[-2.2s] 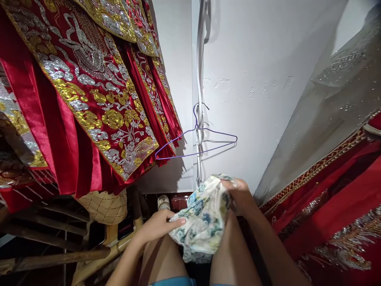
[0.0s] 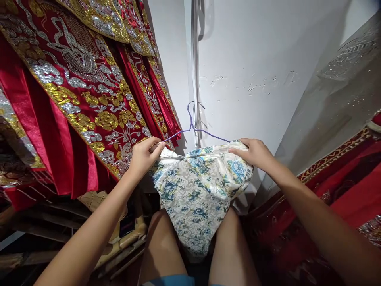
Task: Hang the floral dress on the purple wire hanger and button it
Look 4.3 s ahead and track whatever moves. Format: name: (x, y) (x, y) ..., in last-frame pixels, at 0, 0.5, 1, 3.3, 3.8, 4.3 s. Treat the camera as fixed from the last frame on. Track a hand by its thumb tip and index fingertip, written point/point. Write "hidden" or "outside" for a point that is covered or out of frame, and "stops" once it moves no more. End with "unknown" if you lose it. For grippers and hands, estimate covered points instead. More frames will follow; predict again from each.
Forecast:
white and blue floral dress: (198, 191) (207, 189) (199, 181) (176, 181) (185, 188) (188, 181)
left hand: (165, 144)/(162, 146) (173, 136)/(172, 138) (156, 145)/(155, 147) (193, 206)/(185, 193) (197, 207)/(189, 194) (193, 210)/(192, 203)

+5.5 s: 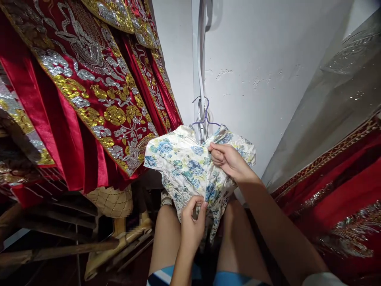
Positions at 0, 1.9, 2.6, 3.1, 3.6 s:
white and blue floral dress: (198, 171) (210, 172) (212, 208) (211, 218) (223, 208)
left hand: (205, 201)/(206, 205) (160, 166)/(162, 159) (196, 194)/(200, 208) (191, 194)/(194, 190) (207, 205)/(199, 212)
right hand: (207, 142)/(210, 151) (229, 184)/(233, 201) (212, 228)/(208, 201) (205, 202)/(204, 196) (221, 184)/(229, 183)

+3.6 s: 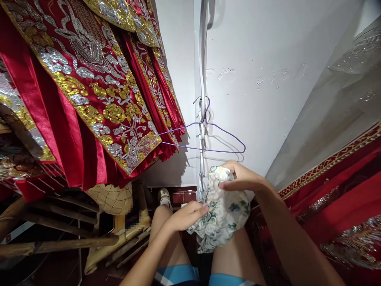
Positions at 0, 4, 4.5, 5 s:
white and blue floral dress: (221, 211) (195, 184) (188, 181) (192, 177)
right hand: (220, 186)/(228, 185) (214, 203)/(220, 217) (208, 209)/(215, 225) (208, 208)/(210, 224)

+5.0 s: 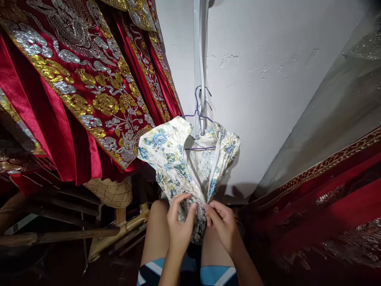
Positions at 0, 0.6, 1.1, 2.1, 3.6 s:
white and blue floral dress: (189, 173) (201, 169) (198, 168) (201, 168) (194, 170)
left hand: (193, 205)/(189, 197) (202, 205)/(203, 202) (203, 207)/(204, 208) (205, 207)/(208, 208) (201, 215)/(206, 216)
right hand: (205, 204)/(207, 220) (202, 205)/(202, 214) (205, 208)/(201, 215) (204, 207)/(208, 213) (205, 149)/(212, 156)

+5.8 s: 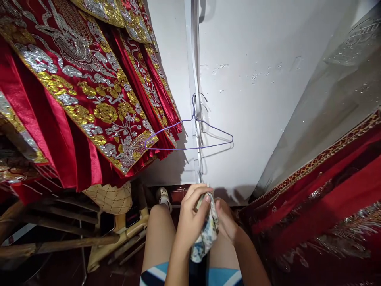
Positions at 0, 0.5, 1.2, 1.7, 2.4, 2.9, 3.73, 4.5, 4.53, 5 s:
white and blue floral dress: (205, 226) (198, 200) (193, 182) (200, 178) (203, 179) (197, 168) (208, 177) (187, 175) (186, 176) (193, 177)
purple wire hanger: (192, 130) (192, 130) (197, 129) (195, 126) (195, 124) (162, 124) (211, 113) (200, 128) stops
left hand: (210, 198)/(215, 194) (171, 210)/(166, 215) (164, 140)/(169, 139) (168, 132)/(165, 140) (171, 129)/(169, 125) (168, 120)/(166, 133) (165, 159)/(181, 160) (192, 202)/(187, 190) (193, 202)/(188, 190) (187, 196)/(180, 188)

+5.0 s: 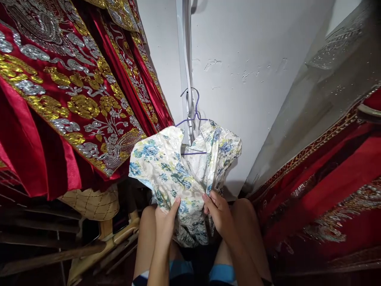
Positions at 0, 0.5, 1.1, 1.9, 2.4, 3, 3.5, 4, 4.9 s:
white and blue floral dress: (186, 176) (193, 168) (190, 168) (191, 170) (190, 169) (191, 166) (191, 168) (196, 168) (197, 222)
left hand: (180, 196)/(172, 189) (204, 204)/(204, 195) (203, 202)/(203, 200) (202, 203)/(202, 203) (200, 200)/(201, 202) (197, 184)/(197, 184) (197, 132)/(196, 139) unknown

